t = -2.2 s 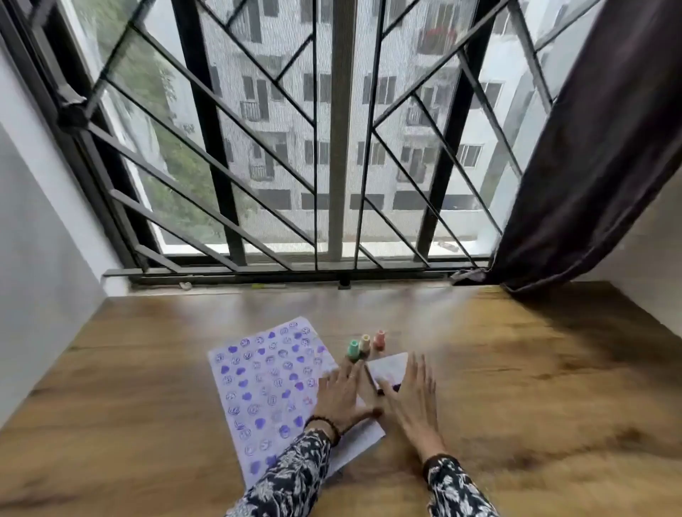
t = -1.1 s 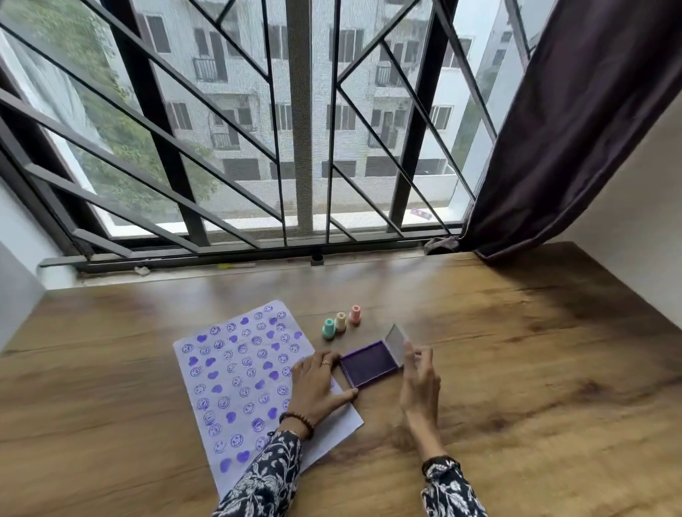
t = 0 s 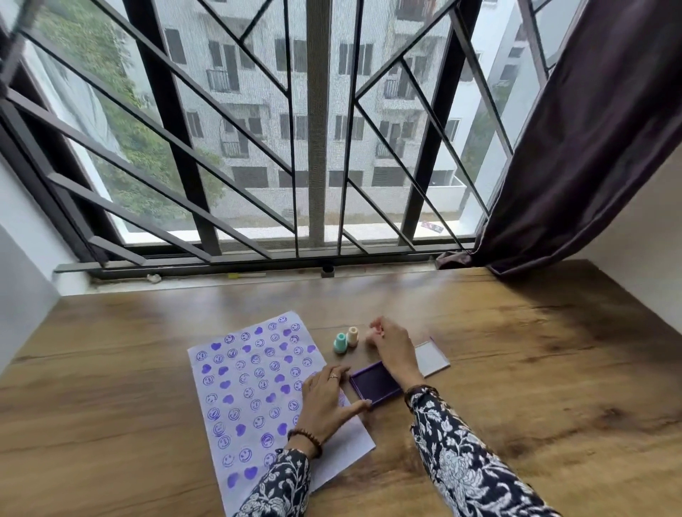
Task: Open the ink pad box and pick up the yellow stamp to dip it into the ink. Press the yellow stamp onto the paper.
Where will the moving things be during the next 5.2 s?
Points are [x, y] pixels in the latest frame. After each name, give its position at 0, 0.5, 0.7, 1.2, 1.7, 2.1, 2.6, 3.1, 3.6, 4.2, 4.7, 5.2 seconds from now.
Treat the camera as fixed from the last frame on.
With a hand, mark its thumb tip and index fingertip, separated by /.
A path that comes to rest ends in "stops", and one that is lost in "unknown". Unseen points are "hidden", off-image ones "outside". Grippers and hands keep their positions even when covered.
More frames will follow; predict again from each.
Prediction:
pink stamp: [374, 334] [379, 365] [377, 369] [387, 368] [393, 378] [387, 381] [383, 379] [358, 398] [293, 451] [282, 457] [281, 455] [300, 424]
pink and yellow stamp cap: hidden [374, 363] [370, 370] [361, 371] [348, 367] [347, 373] [347, 373] [283, 388] [264, 413] stops
left hand: [372, 397]/[351, 364] [376, 369]/[369, 347] [378, 379]/[373, 359] [364, 380]/[362, 364] [353, 370]/[354, 367] [351, 377]/[353, 373] [351, 376]/[352, 378] [290, 394]/[287, 386] [268, 415]/[263, 412] [267, 415]/[263, 411] [268, 417]/[263, 411] [271, 424]/[267, 412]
right hand: [373, 333]/[371, 328] [384, 363]/[373, 362] [381, 365]/[371, 363] [396, 363]/[385, 366] [390, 374]/[392, 375] [384, 381]/[388, 385] [391, 371]/[387, 374] [351, 402]/[355, 402] [286, 447]/[288, 443] [278, 448]/[281, 445] [285, 440]/[286, 443] [295, 422]/[293, 417]

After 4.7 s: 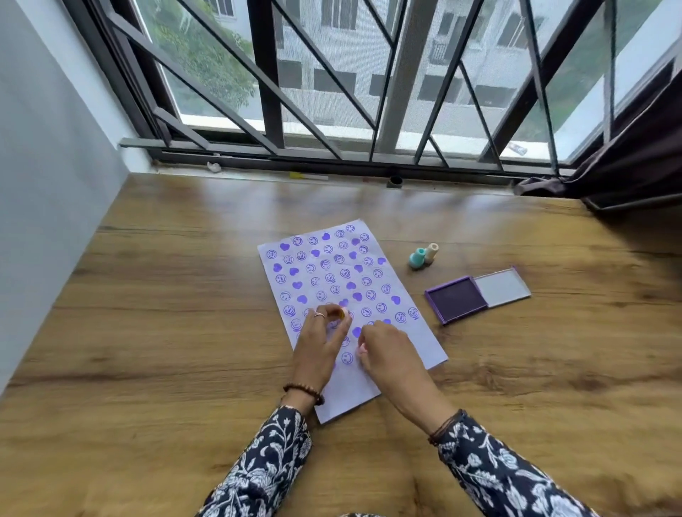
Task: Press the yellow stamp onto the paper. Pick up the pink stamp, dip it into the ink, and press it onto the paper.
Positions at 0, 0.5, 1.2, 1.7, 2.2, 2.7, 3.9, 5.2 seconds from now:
pink stamp: [361, 351] [391, 327] [401, 322] [411, 309] [448, 257] [462, 248] stops
cream-white stamp: [432, 253] [432, 253] [432, 253] [432, 253] [432, 253] [431, 253] [460, 275] [462, 296]
pink and yellow stamp cap: [345, 312] [353, 314] [382, 318] [399, 308] hidden hidden hidden hidden
white stamp cap: hidden hidden hidden hidden hidden hidden [446, 277] [432, 304]
left hand: [351, 316]/[346, 310] [357, 323]/[354, 312] [383, 329]/[387, 314] [403, 313]/[405, 302] [423, 281]/[409, 249] [435, 261]/[423, 246] [455, 288]/[445, 268] [439, 310]/[436, 293]
right hand: [366, 339]/[364, 342] [386, 325]/[381, 320] [401, 325]/[401, 313] [408, 310]/[408, 302] [442, 253]/[443, 257] [460, 245]/[463, 237] [463, 265]/[453, 268] [467, 288]/[459, 288]

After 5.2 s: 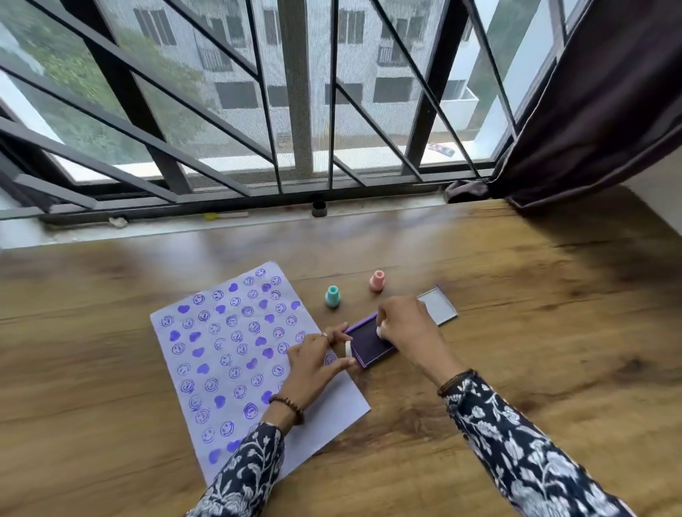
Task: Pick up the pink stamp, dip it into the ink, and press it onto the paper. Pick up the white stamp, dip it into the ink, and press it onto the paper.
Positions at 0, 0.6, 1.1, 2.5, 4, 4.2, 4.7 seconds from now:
cream-white stamp: [382, 332] [319, 392] [288, 408] [308, 365] [352, 286] stops
green stamp: [332, 296] [332, 296] [332, 296] [332, 296] [333, 297] [328, 303] [332, 320]
white stamp cap: [348, 349] [255, 382] [253, 384] [293, 361] hidden hidden hidden
left hand: [356, 355]/[353, 334] [265, 396]/[256, 372] [263, 394]/[253, 373] [296, 374]/[296, 359] [336, 301]/[330, 287] [330, 304]/[325, 294] [327, 336]/[321, 314]
right hand: [387, 321]/[379, 322] [317, 393]/[316, 387] [293, 423]/[287, 410] [308, 373]/[304, 359] [356, 283]/[348, 270] [341, 290]/[337, 274] [333, 322]/[326, 313]

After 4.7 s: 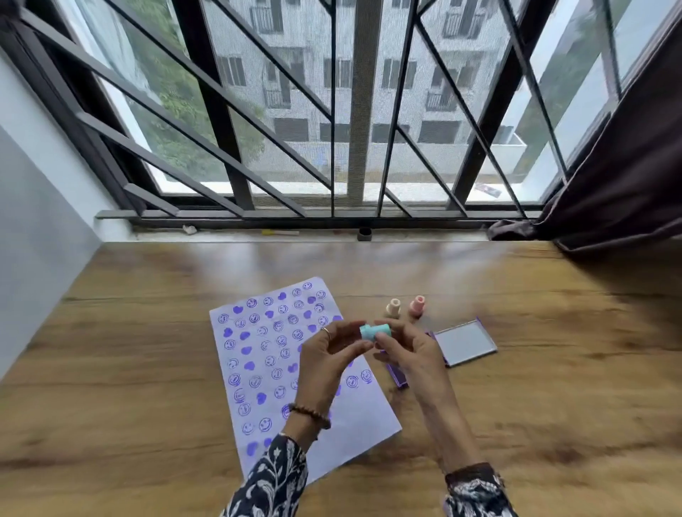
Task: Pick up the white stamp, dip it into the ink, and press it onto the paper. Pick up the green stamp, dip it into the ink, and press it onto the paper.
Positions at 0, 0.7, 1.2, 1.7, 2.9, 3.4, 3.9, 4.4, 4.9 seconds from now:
green stamp: [376, 332] [443, 350] [435, 356] [431, 354] [338, 410] [374, 377] [360, 382] [359, 338] [361, 307]
green stamp cap: [364, 333] [378, 346] [381, 343] [382, 345] [305, 391] [310, 392] [346, 382] hidden hidden
left hand: [370, 347]/[367, 325] [383, 355]/[382, 339] [384, 347]/[384, 340] [385, 351]/[384, 341] [309, 403]/[306, 384] [315, 401]/[312, 386] [346, 392]/[348, 370] [363, 355]/[355, 336] [364, 314]/[354, 302]
right hand: [376, 334]/[371, 324] [444, 348]/[442, 343] [429, 359]/[433, 354] [429, 355]/[431, 349] [348, 399]/[340, 391] [371, 373]/[367, 378] [359, 385]/[358, 371] [359, 329]/[358, 324] [409, 335]/[405, 328]

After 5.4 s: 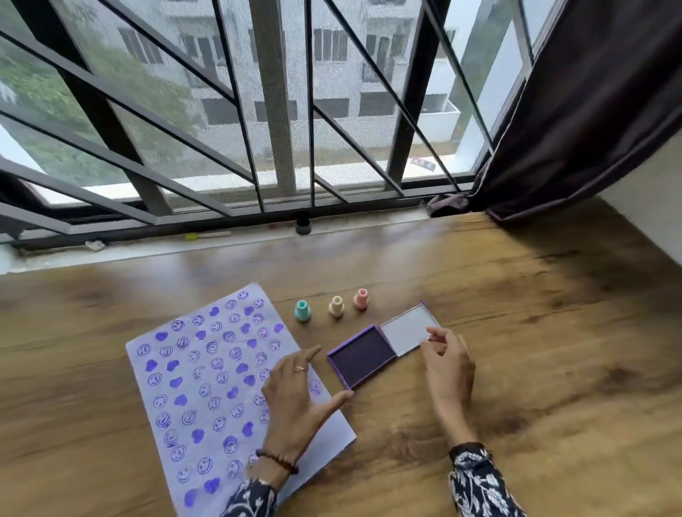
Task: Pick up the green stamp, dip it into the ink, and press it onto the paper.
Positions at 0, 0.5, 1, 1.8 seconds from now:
right hand: [425, 340]/[426, 331] [420, 338]/[444, 321] [356, 398]/[351, 389] [345, 377]/[368, 349]

